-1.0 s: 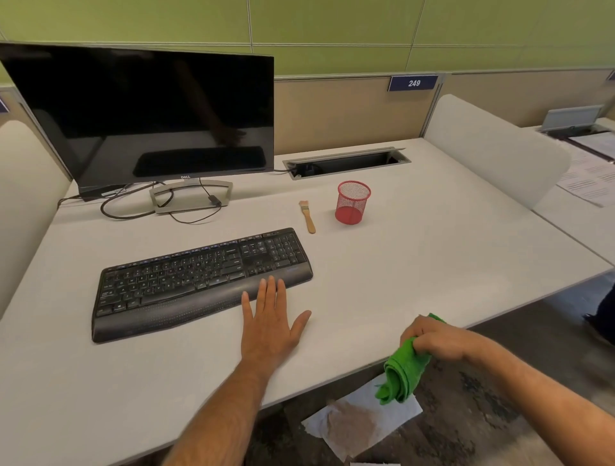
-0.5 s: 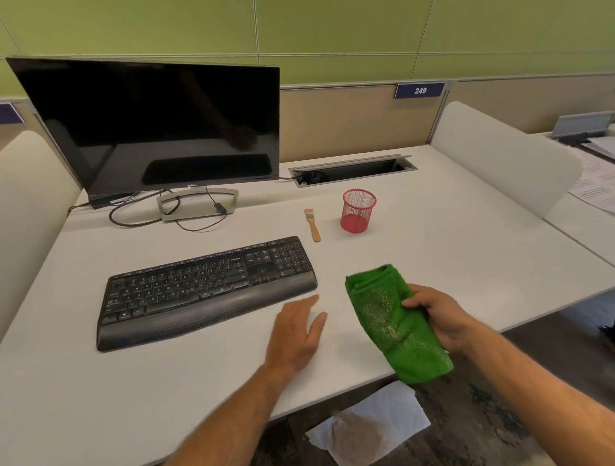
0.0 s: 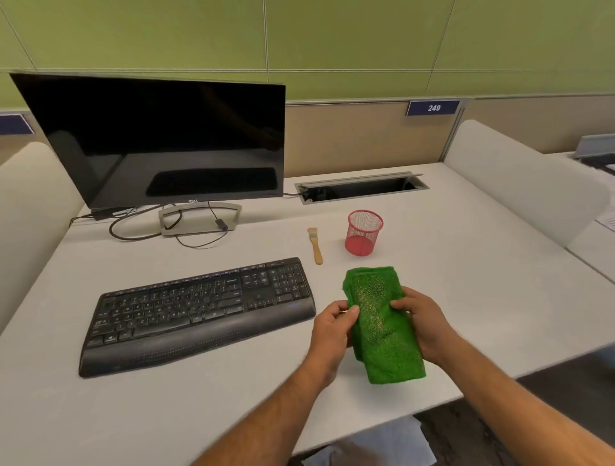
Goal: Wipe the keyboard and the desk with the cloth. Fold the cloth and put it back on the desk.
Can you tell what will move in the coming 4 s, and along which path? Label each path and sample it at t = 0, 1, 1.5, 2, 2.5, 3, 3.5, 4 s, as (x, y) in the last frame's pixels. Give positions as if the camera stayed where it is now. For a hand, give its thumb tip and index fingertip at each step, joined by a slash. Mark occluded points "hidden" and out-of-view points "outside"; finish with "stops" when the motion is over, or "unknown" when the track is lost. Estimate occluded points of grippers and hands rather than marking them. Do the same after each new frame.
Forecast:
green cloth: (383, 325) (360, 269) (376, 278) (364, 268) stops
small wooden brush: (315, 245) (315, 245) (315, 245) (315, 245) (315, 244) (307, 241) (348, 184) (367, 211)
left hand: (356, 308)/(362, 309) (338, 284)/(329, 268) (341, 291)/(337, 282) (318, 254)/(302, 239) (286, 269)/(254, 251) stops
right hand: (390, 308)/(376, 294) (384, 264)/(375, 257) (396, 271)/(401, 259) (343, 246)/(345, 244) (315, 252)/(323, 254) (316, 250)/(315, 250) (354, 166)/(357, 157) (368, 195)/(369, 189)

